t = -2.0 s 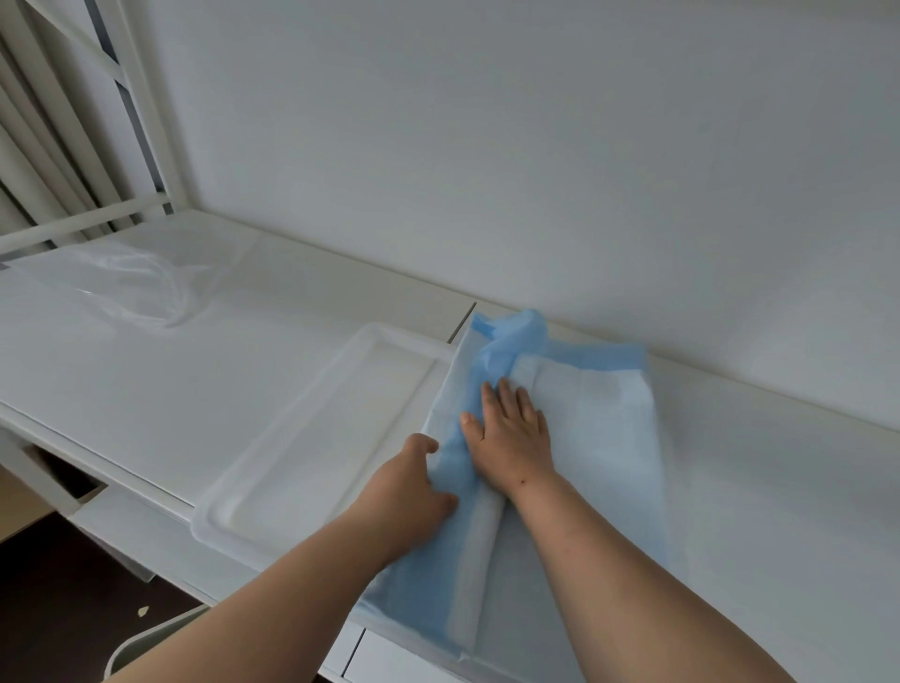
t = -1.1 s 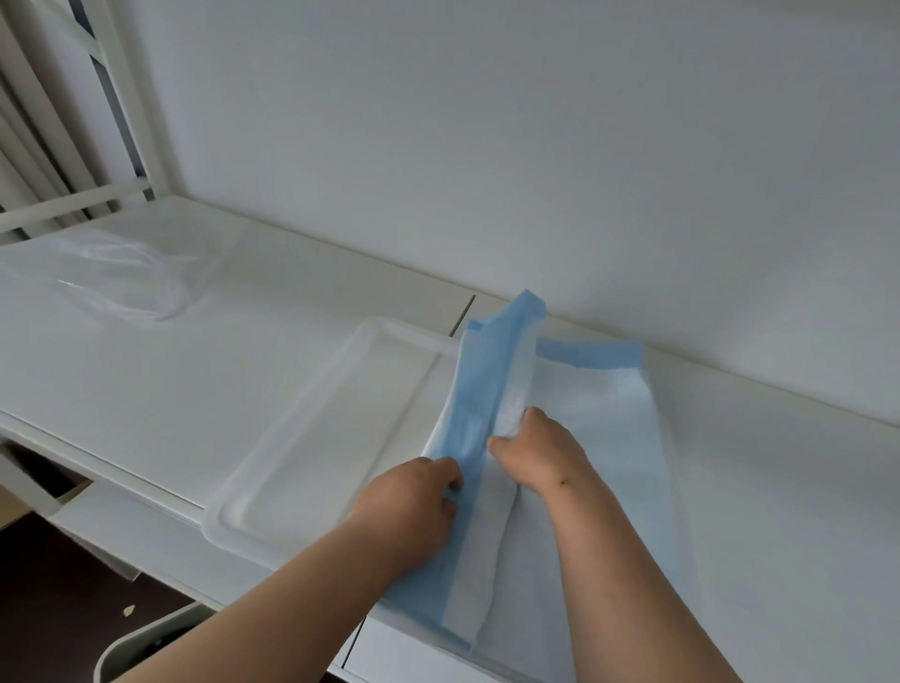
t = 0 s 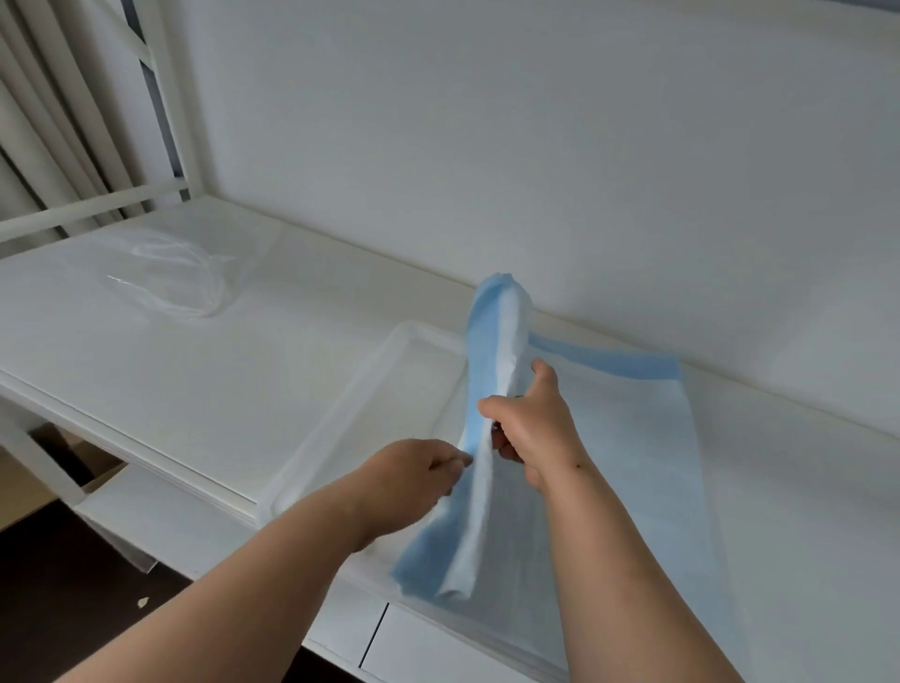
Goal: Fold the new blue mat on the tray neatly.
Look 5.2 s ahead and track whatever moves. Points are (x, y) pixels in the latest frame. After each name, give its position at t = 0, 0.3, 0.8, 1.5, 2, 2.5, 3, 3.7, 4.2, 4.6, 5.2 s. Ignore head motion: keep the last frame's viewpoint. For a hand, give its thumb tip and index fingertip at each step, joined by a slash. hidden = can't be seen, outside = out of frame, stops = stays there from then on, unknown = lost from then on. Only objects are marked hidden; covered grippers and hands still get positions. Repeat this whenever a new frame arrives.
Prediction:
blue and white mat: (570, 472) (534, 465) (509, 450) (504, 459) (509, 458) (506, 461) (511, 453) (499, 457) (507, 454) (520, 447) (514, 443)
left hand: (463, 458)/(474, 471) (383, 397)/(394, 450) (336, 449)/(361, 423) (329, 424)/(338, 422) (350, 415)/(340, 427) (356, 420)/(362, 408) (359, 403)/(367, 383) (393, 418)/(391, 407) (406, 361)/(404, 348) (418, 334)/(418, 345) (424, 339)/(417, 346)
right hand: (490, 405)/(525, 356) (406, 375)/(431, 341) (384, 412)/(388, 397) (413, 453)/(427, 415) (562, 485)/(594, 458) (579, 494)/(610, 466) (564, 490)/(601, 459) (558, 490)/(592, 464) (664, 454)/(676, 435) (699, 441)/(688, 420) (678, 437)/(672, 436)

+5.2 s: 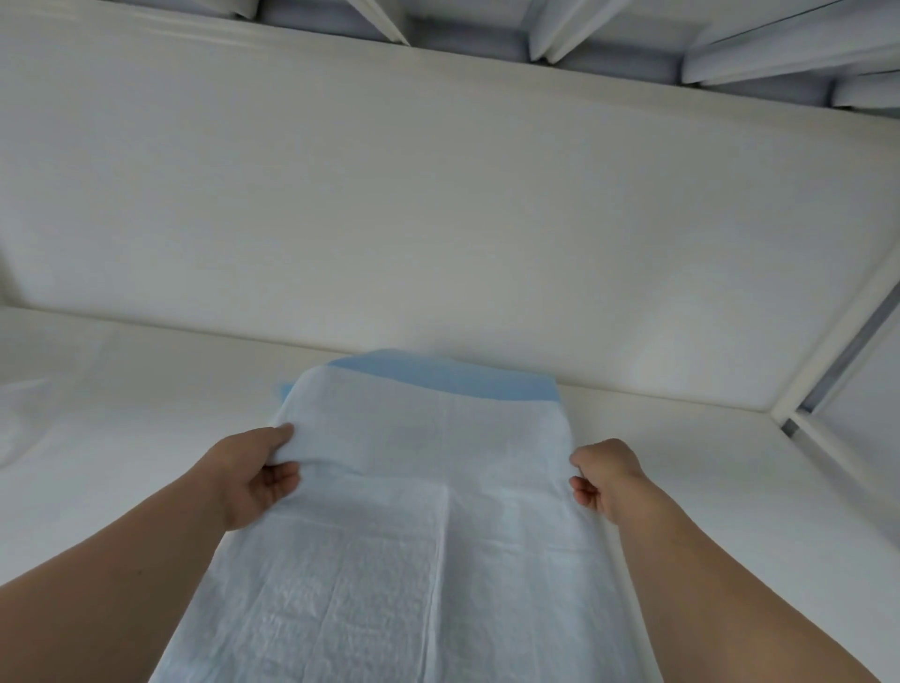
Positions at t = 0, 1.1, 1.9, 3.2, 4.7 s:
blue and white mat: (422, 521) (424, 542) (390, 603) (415, 618) (401, 614)
left hand: (299, 430)/(293, 439) (261, 472)/(281, 452) (245, 457)/(254, 523) (250, 600)/(269, 592) (394, 617)/(414, 566)
right hand: (578, 465)/(573, 465) (587, 497)/(580, 464) (482, 537)/(459, 527) (284, 610)/(270, 616) (455, 591)/(439, 555)

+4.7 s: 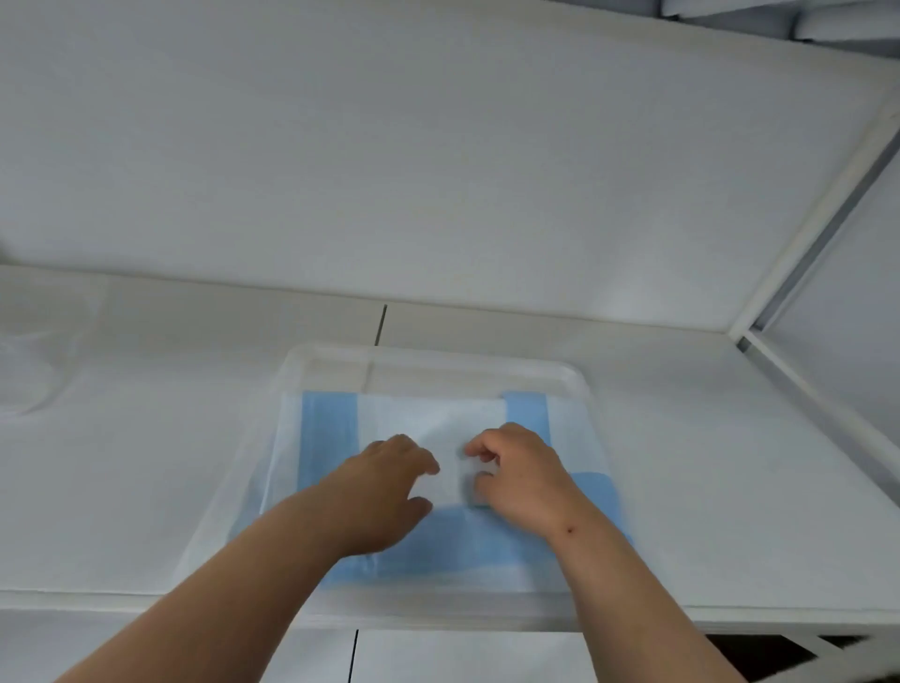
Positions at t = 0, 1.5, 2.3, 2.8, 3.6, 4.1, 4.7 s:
left hand: (433, 492)/(443, 457) (521, 485)/(555, 465) (557, 458)/(541, 446) (552, 491)/(550, 480) (564, 499)/(583, 469) (549, 506)/(583, 479) (602, 581)/(580, 480)
right hand: (479, 473)/(462, 450) (624, 483)/(613, 469) (608, 470)/(601, 453) (612, 469)/(606, 460) (612, 482)/(635, 486) (619, 484)/(616, 475) (611, 451)/(624, 462)

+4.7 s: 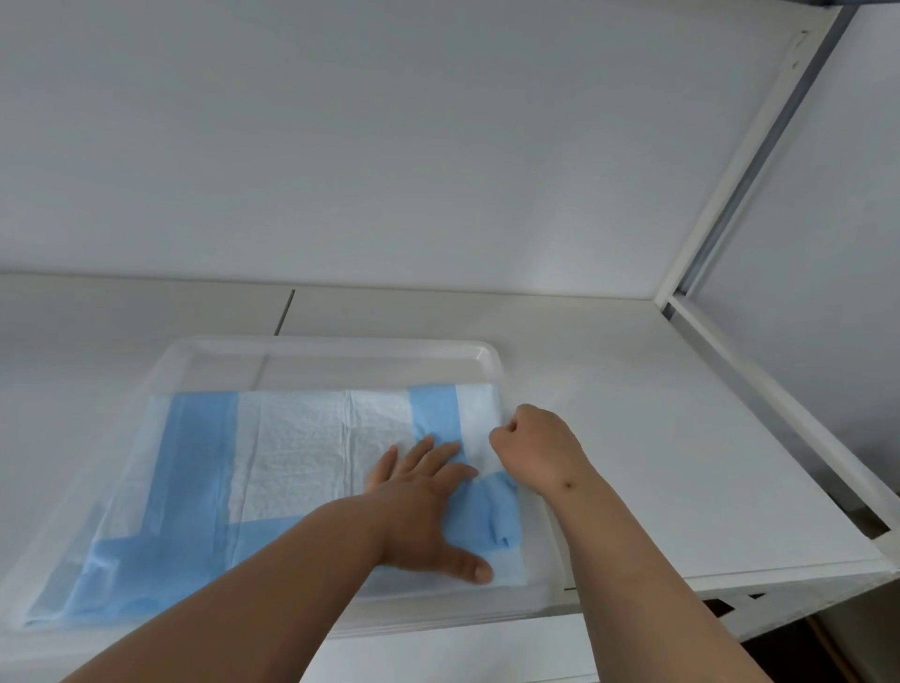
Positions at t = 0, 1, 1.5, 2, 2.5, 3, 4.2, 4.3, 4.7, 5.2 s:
blue and white mat: (302, 493) (299, 492) (301, 492) (316, 486) (329, 491) (311, 496) (323, 486) (322, 486) (323, 482) (323, 478)
left hand: (484, 571)/(475, 464) (453, 465)/(486, 442) (464, 477)/(496, 458) (440, 444)/(416, 437) (105, 424)/(170, 405) (126, 535)/(159, 447) (148, 416)/(129, 416) (135, 417)/(139, 417) (136, 469)/(170, 422) (142, 423)/(162, 396)
right hand: (505, 432)/(515, 443) (488, 456)/(478, 421) (497, 461)/(479, 445) (482, 407)/(507, 437) (481, 408)/(498, 434) (489, 403)/(501, 435) (500, 396)/(512, 393) (508, 400)/(510, 393) (492, 437)/(482, 397) (504, 410)/(486, 363)

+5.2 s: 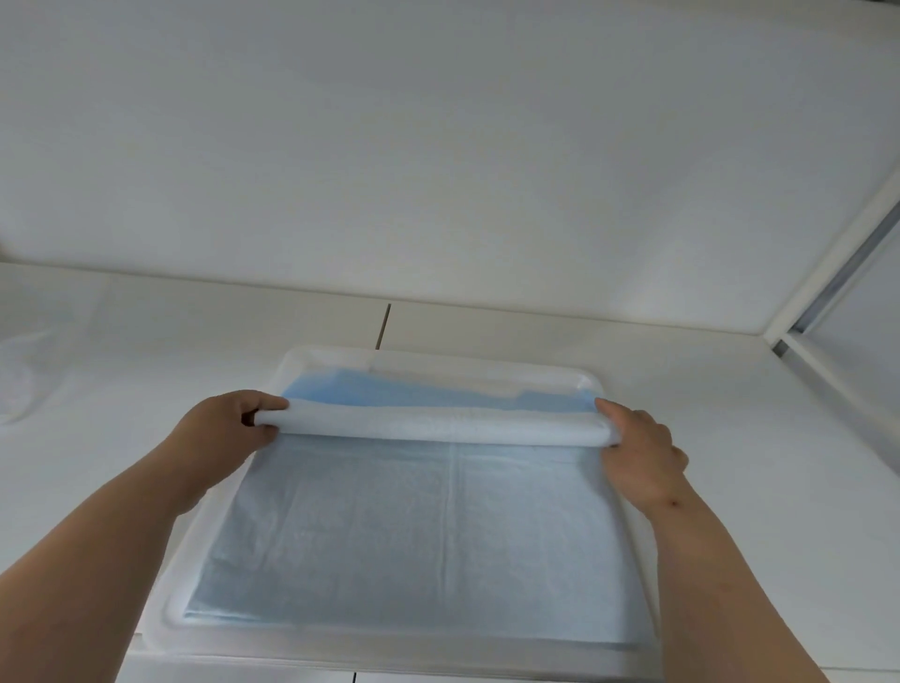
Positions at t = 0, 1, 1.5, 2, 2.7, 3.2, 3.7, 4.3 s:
blue and white mat: (433, 500) (429, 469) (433, 483) stops
left hand: (272, 429)/(289, 404) (292, 361)/(292, 365) (307, 381)/(292, 330) (315, 388)/(354, 335) (372, 407)/(360, 365) (376, 400)/(362, 354) (392, 450)/(373, 394) (396, 484)/(377, 425)
right hand: (618, 447)/(596, 395) (600, 372)/(602, 357) (591, 399)/(597, 375) (537, 395)/(540, 362) (499, 414)/(545, 377) (501, 410)/(540, 373) (450, 443)/(493, 396) (432, 470)/(480, 422)

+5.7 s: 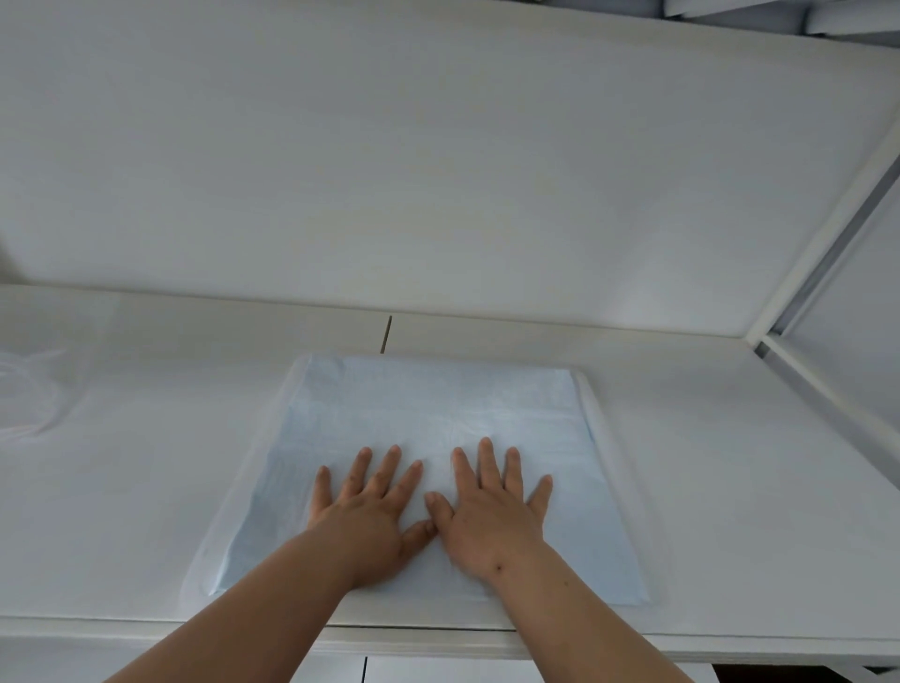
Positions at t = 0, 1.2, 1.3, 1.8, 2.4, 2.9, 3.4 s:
blue and white mat: (436, 472) (432, 432) (433, 433) (438, 433) stops
translucent plastic tray: (433, 476) (430, 438) stops
left hand: (441, 517)/(420, 453) (396, 467)/(368, 416) (395, 469)/(367, 418) (381, 474)/(352, 421) (388, 490)/(360, 426) (371, 494)/(344, 437) (368, 494)/(346, 438)
right hand: (434, 489)/(460, 443) (440, 465)/(471, 422) (440, 467)/(471, 424) (449, 470)/(480, 426) (453, 472)/(490, 427) (461, 484)/(499, 439) (465, 486)/(483, 445)

